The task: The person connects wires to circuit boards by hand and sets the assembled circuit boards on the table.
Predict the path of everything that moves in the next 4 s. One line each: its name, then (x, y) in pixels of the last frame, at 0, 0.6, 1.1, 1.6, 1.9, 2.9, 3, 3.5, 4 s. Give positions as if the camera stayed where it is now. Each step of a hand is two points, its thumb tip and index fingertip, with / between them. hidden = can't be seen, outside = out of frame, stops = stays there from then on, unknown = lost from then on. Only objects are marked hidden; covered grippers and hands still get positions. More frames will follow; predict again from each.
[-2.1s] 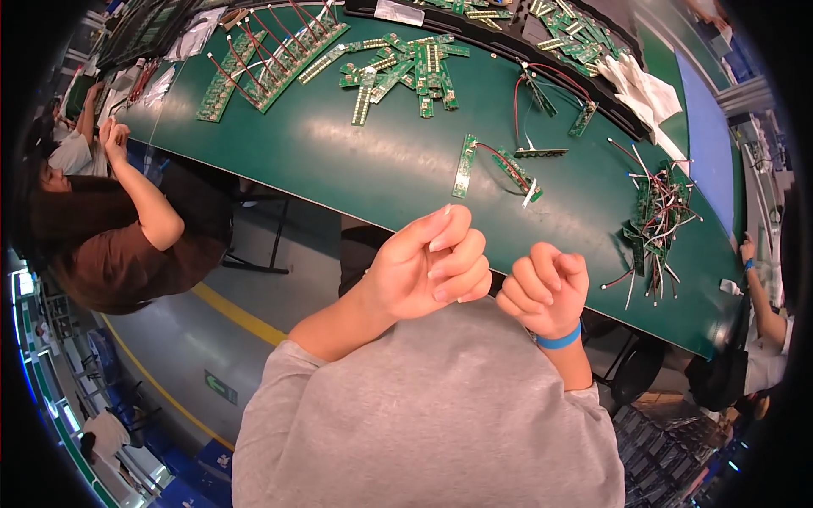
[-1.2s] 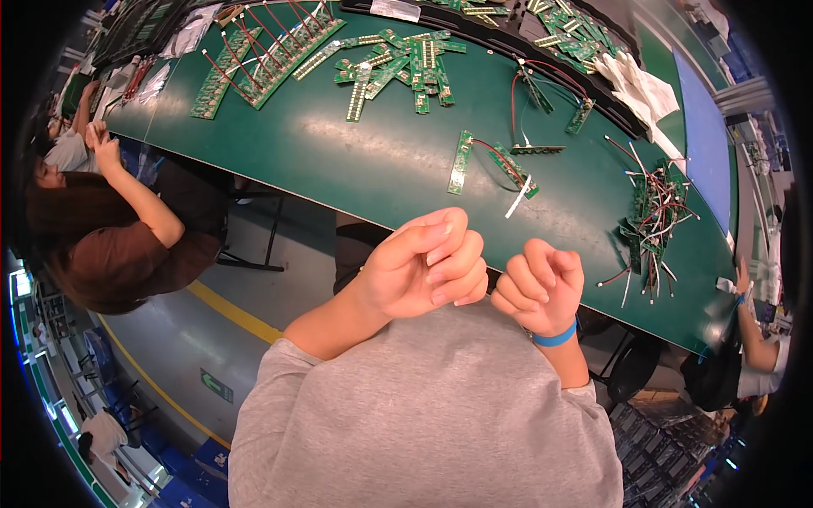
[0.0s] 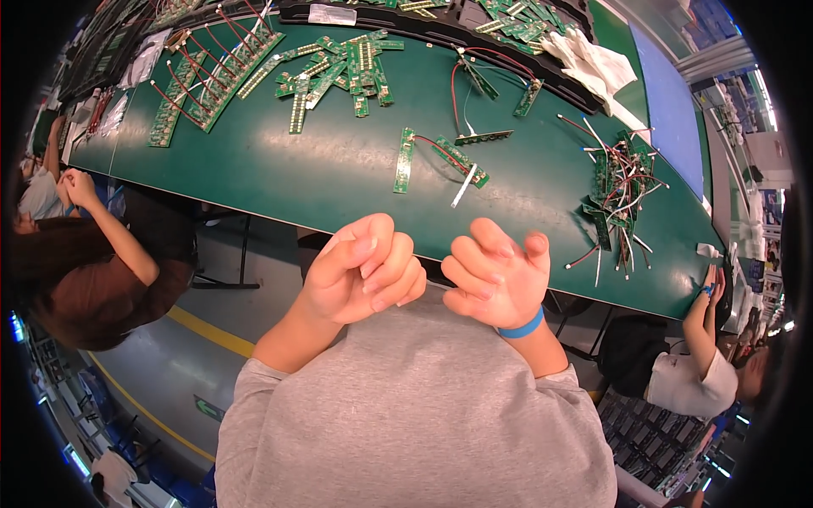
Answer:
left hand: (364, 232)/(359, 266) (390, 269)/(376, 282) (439, 305)/(442, 297) (438, 301)/(440, 295) (437, 302)/(436, 294) (423, 291)/(426, 290) (429, 294)/(424, 294) (429, 302)/(429, 306) (432, 306)/(438, 309)
right hand: (537, 231)/(513, 257) (540, 248)/(510, 264) (541, 268)/(508, 269) (540, 271)/(507, 269) (537, 272)/(505, 270) (504, 280)/(490, 267) (502, 276)/(489, 265) (520, 264)/(504, 262) (533, 260)/(512, 264)

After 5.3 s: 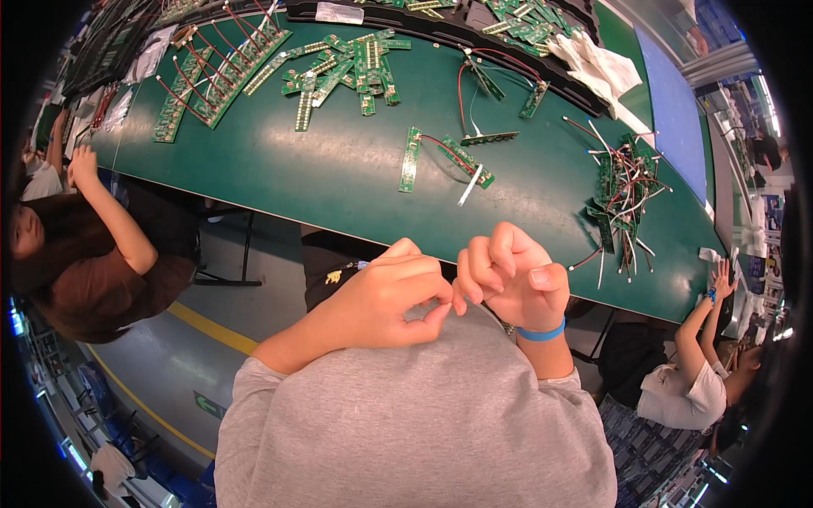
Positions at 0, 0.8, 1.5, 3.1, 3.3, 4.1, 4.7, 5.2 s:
left hand: (436, 310)/(441, 307) (433, 303)/(436, 302) (432, 293)/(425, 298) (427, 301)/(432, 304) (426, 301)/(430, 305) (432, 305)/(433, 299) (430, 297)/(425, 301) (394, 290)/(390, 289)

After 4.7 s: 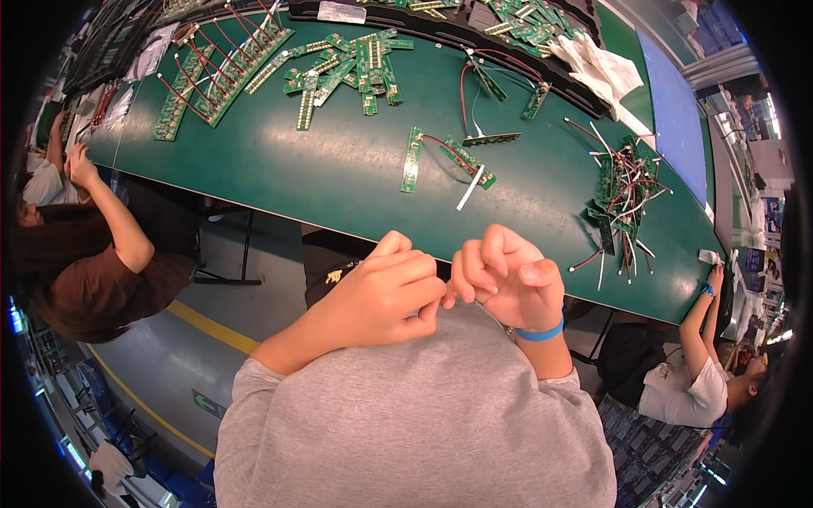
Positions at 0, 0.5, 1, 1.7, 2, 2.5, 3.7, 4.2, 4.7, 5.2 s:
pair of green circuit boards joined by wires: (446, 157) (446, 157) (446, 157) (415, 146) (422, 168) (422, 169) (442, 201) (440, 207) stops
left hand: (431, 297)/(426, 302) (395, 291)/(391, 290) (285, 190)/(279, 177) (401, 150)/(395, 132) (402, 167)/(418, 131) (387, 163)/(381, 146) (425, 199)/(427, 180) (425, 205)/(424, 184) (424, 210)/(422, 188) (423, 212)/(424, 194)

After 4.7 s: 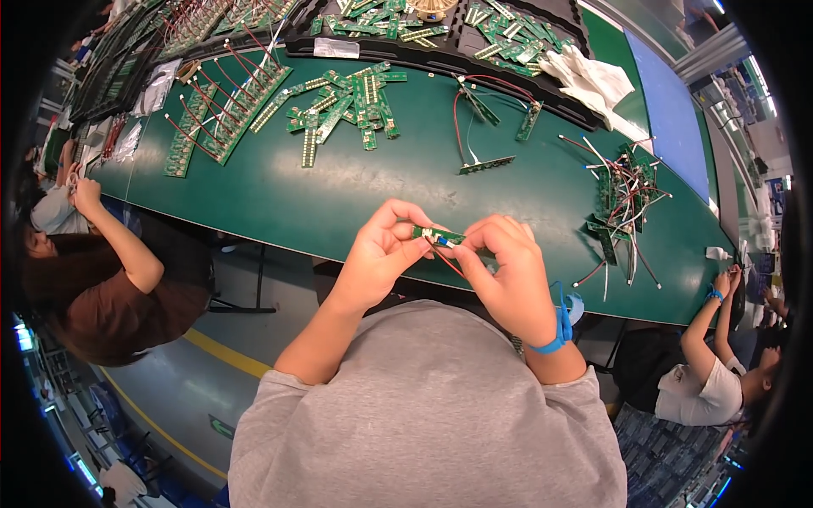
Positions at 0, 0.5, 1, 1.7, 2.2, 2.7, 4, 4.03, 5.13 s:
pair of green circuit boards joined by wires: (441, 237) (439, 239) (438, 240) (437, 239) (437, 240) (425, 247) (476, 153) stops
narrow green circuit board: hidden hidden hidden hidden hidden hidden (331, 113) (328, 115) (461, 219)
green circuit board with red wire and ribbon cable: hidden hidden hidden hidden hidden hidden (674, 221) (675, 219) (478, 241)
left hand: (425, 239)/(422, 218) (423, 241)/(424, 224) (423, 242)/(423, 226) (424, 242)/(422, 226) (423, 243)/(421, 227) (427, 246)/(420, 231) (328, 119)/(325, 106) (325, 120)/(322, 107) (469, 220)/(472, 185)
right hand: (461, 250)/(472, 251) (461, 251)/(472, 252) (459, 251)/(470, 254) (459, 250)/(467, 251) (455, 251)/(464, 250) (447, 255)/(457, 256) (698, 229)/(699, 218) (701, 228)/(702, 215) (492, 231)/(478, 222)

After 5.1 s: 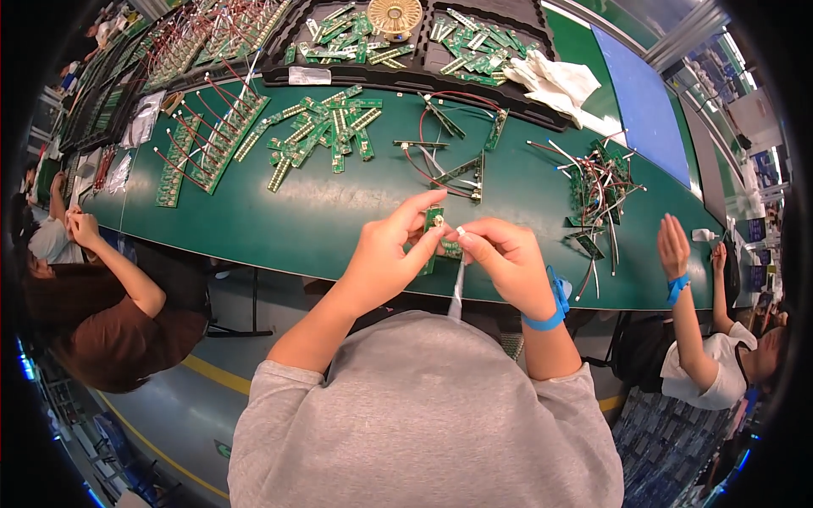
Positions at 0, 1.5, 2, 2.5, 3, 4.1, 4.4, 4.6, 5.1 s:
narrow green circuit board: (433, 231) (428, 235) (420, 242) (431, 261) (424, 255) (424, 255) (422, 256) (420, 255) (449, 137)
green circuit board with red wire and ribbon cable: (451, 250) (459, 268) (467, 231) (463, 230) (464, 214) (470, 211) (468, 210) (466, 215) (507, 176)
left hand: (441, 231)/(442, 198) (437, 236)/(431, 214) (416, 217)/(420, 209) (405, 247)/(410, 229) (409, 253)/(407, 233) (408, 256)/(408, 236) (413, 258)/(405, 240) (421, 256)/(406, 240) (446, 129)/(435, 93)
right hand: (462, 239)/(450, 232) (461, 230)/(462, 231) (494, 239)/(480, 227) (458, 255)/(456, 255) (447, 261)/(452, 261) (445, 263)/(449, 263) (440, 262)/(446, 261) (439, 262)/(446, 262) (563, 223)/(574, 209)

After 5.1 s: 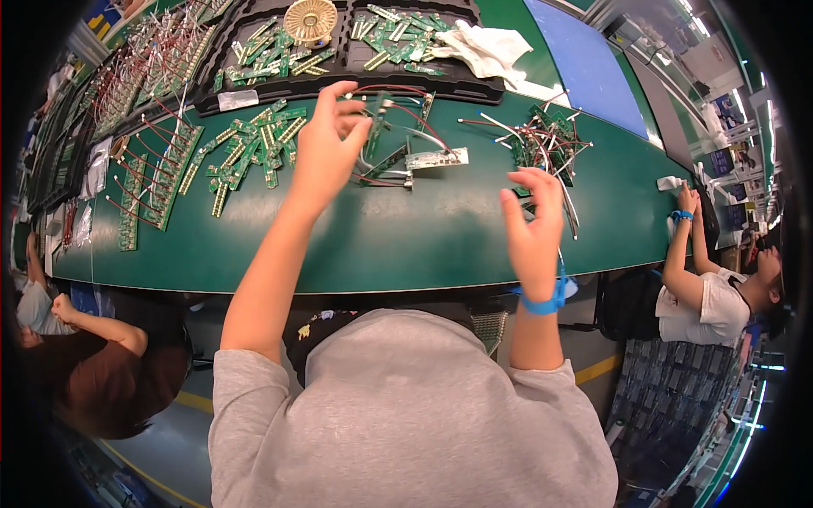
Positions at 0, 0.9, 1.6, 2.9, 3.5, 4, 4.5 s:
narrow green circuit board: (375, 131) (391, 120) stops
narrow green circuit board: hidden (254, 179) (313, 209) (339, 267) (337, 268) (354, 263) (354, 264)
green circuit board with red wire and ribbon cable: hidden (563, 195) (427, 240) (393, 270) (392, 269) (394, 239) (383, 230)
left hand: (366, 124)/(351, 90) (291, 185)/(275, 179) (295, 214)/(305, 203) (342, 253)/(354, 241) (337, 255)/(349, 237) (352, 266)/(364, 244) (352, 272)/(358, 239)
right hand: (504, 195)/(514, 179) (574, 199)/(575, 184) (431, 231)/(430, 190) (390, 256)/(388, 221) (391, 274)/(387, 247) (401, 260)/(391, 244) (397, 249)/(388, 252)

